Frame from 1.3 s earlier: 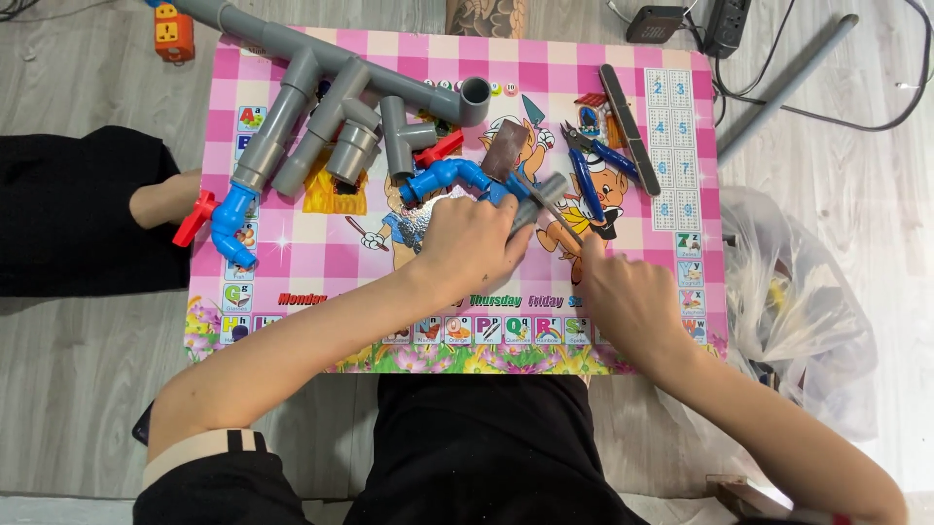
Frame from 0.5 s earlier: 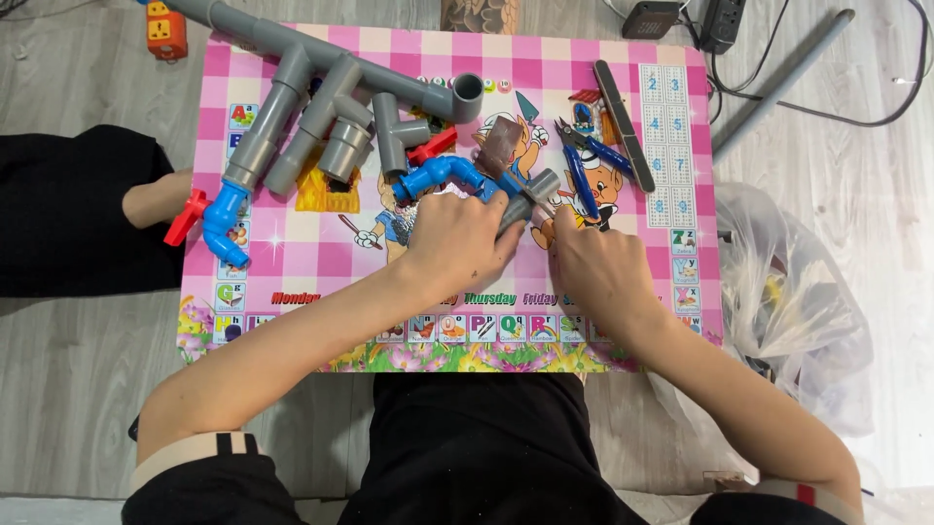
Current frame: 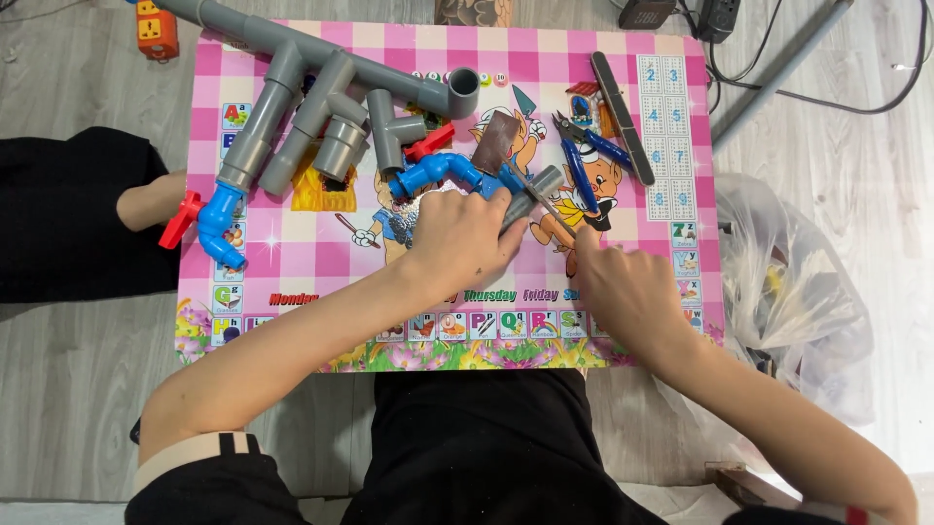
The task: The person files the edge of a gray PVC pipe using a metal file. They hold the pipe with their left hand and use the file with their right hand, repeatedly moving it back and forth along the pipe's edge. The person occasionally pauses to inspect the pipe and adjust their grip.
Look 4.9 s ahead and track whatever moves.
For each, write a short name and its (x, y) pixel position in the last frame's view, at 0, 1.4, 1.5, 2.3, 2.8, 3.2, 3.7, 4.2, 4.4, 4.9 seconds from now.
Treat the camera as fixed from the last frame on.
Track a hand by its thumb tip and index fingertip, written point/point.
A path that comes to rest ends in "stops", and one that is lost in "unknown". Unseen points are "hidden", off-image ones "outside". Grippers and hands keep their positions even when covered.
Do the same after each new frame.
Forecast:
short straight gray PVC pipe: (496, 226) (480, 207) (480, 208) (469, 230) stops
long metal file with black handle: (578, 238) (584, 228) (598, 239) (545, 173) (536, 186) (535, 202) (544, 196) stops
left hand: (525, 218)/(492, 212) (507, 204)/(475, 191) (507, 205)/(473, 193) (489, 155)/(502, 139) (504, 172)/(507, 157) (493, 149)/(495, 152) (463, 121)/(467, 125) (438, 97)/(441, 102) (425, 85)/(427, 94) (400, 63)/(398, 71)
right hand: (598, 261)/(596, 261) (598, 253)/(589, 241) (607, 245)/(605, 236) (560, 165)/(539, 194) (552, 178)/(539, 215) (543, 187)/(539, 226) (549, 183)/(546, 219) stops

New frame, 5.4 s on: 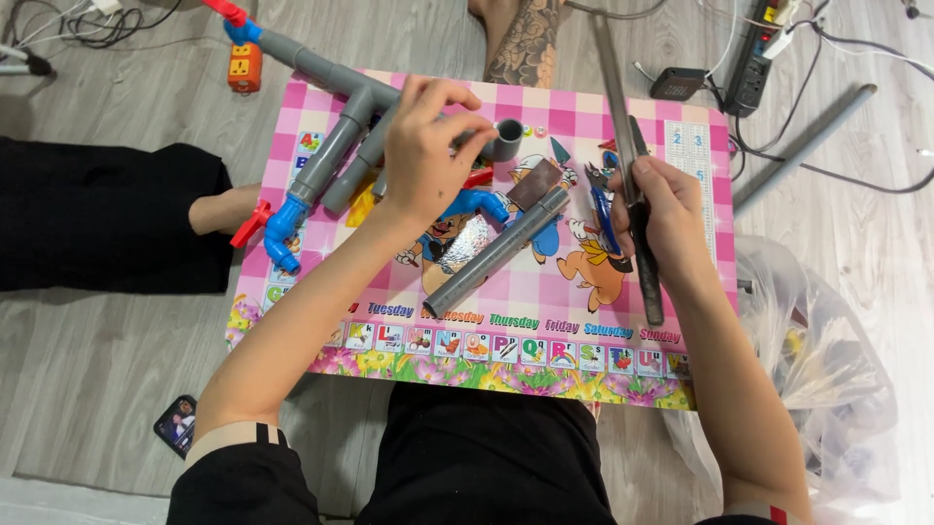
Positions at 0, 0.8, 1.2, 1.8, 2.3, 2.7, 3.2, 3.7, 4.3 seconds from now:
long metal file with black handle: (629, 169) (655, 164) (650, 163) (641, 166) stops
left hand: (492, 127)/(483, 137) (521, 115)/(514, 119) (523, 128)/(515, 126) (527, 133)/(516, 132) (525, 134)/(517, 131) (534, 135)/(512, 131) (524, 137)/(511, 131) (522, 118)/(514, 128) (516, 123)/(508, 124)
right hand: (641, 164)/(614, 186) (668, 163)/(637, 178) (662, 164)/(628, 182) (651, 167)/(621, 186) (654, 169)/(620, 187) (651, 169)/(619, 186) stops

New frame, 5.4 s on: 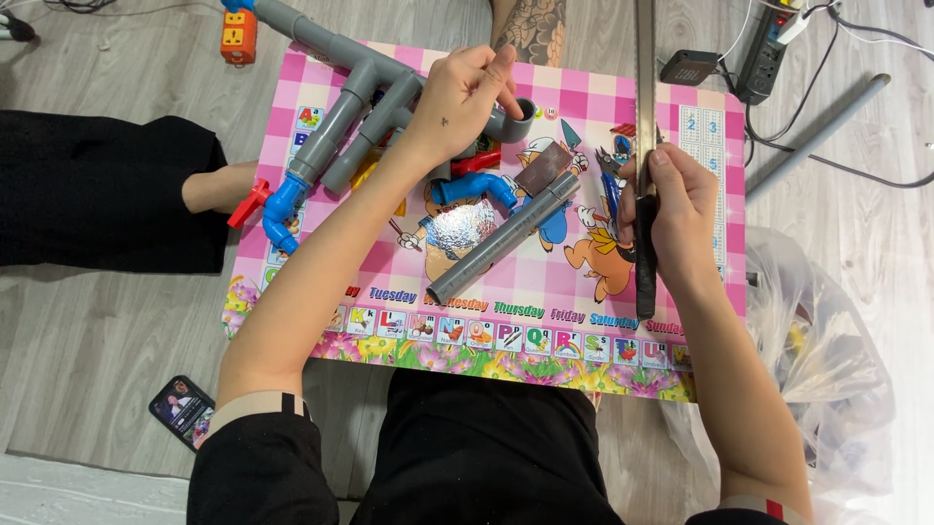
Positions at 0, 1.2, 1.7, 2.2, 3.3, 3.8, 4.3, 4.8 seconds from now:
short straight gray PVC pipe: (505, 236) (505, 236) (505, 236) (505, 236) (505, 236) (505, 236) (518, 229) (494, 195)
long metal file with black handle: (647, 150) (645, 153) (644, 155) (644, 157) (635, 152) (625, 163) (601, 194) (600, 189)
left hand: (511, 56)/(504, 107) (525, 78)/(505, 129) (530, 93)/(517, 105) (528, 110)/(516, 112) (498, 61)/(509, 38) (537, 136)/(531, 136) (546, 222)/(524, 205) (521, 202)/(509, 182)
right hand: (657, 153)/(625, 172) (653, 155)/(622, 174) (654, 156)/(624, 173) (656, 157)/(624, 176) (631, 162)/(617, 175) (622, 170)/(630, 165) (599, 188)/(606, 164) (609, 191)/(589, 132)

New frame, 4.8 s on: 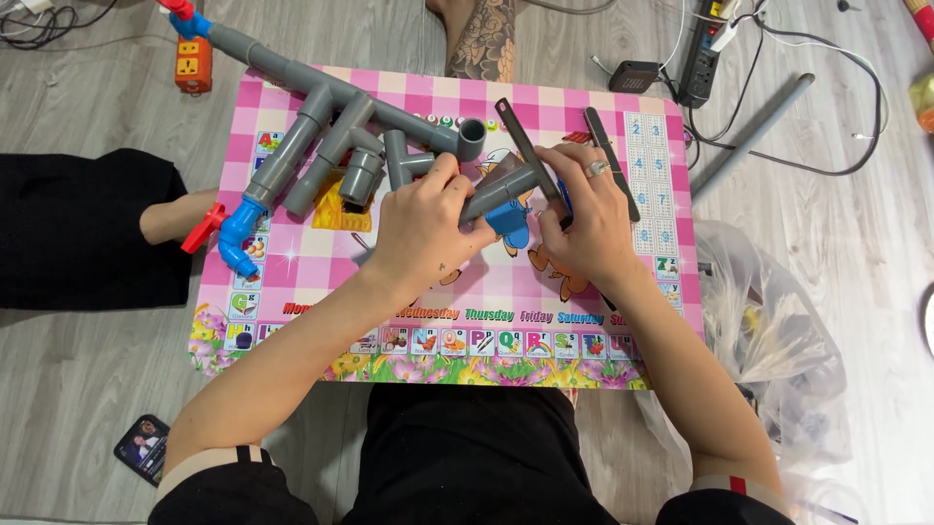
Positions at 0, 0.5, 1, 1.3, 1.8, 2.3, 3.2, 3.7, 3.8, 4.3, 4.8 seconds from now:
short straight gray PVC pipe: (452, 213) (434, 208) (436, 209) (435, 211) (433, 214) (433, 214) (443, 218) (466, 226) (467, 227) (465, 233) (462, 222)
blue-handled cutting pliers: (566, 193) (566, 193) (566, 193) (566, 193) (566, 193) (566, 193) (566, 193) (574, 190) (574, 188) (555, 191) (524, 196)
left hand: (479, 218)/(466, 199) (474, 199)/(474, 185) (476, 202)/(475, 184) (474, 204)/(471, 186) (476, 206)/(474, 186) (475, 205)/(473, 185) (477, 215)/(470, 193) (488, 221)/(482, 197) (494, 223)/(487, 196) (498, 223)/(487, 193) (497, 211)/(492, 175)
right hand: (562, 204)/(536, 149) (513, 200)/(509, 164) (510, 208)/(503, 172) (509, 210)/(499, 175) (511, 212)/(494, 179) (513, 214)/(498, 183) (581, 186)/(590, 185) (565, 213)/(584, 195) (564, 209)/(584, 187) (554, 205)/(546, 168) (526, 197)/(523, 160)

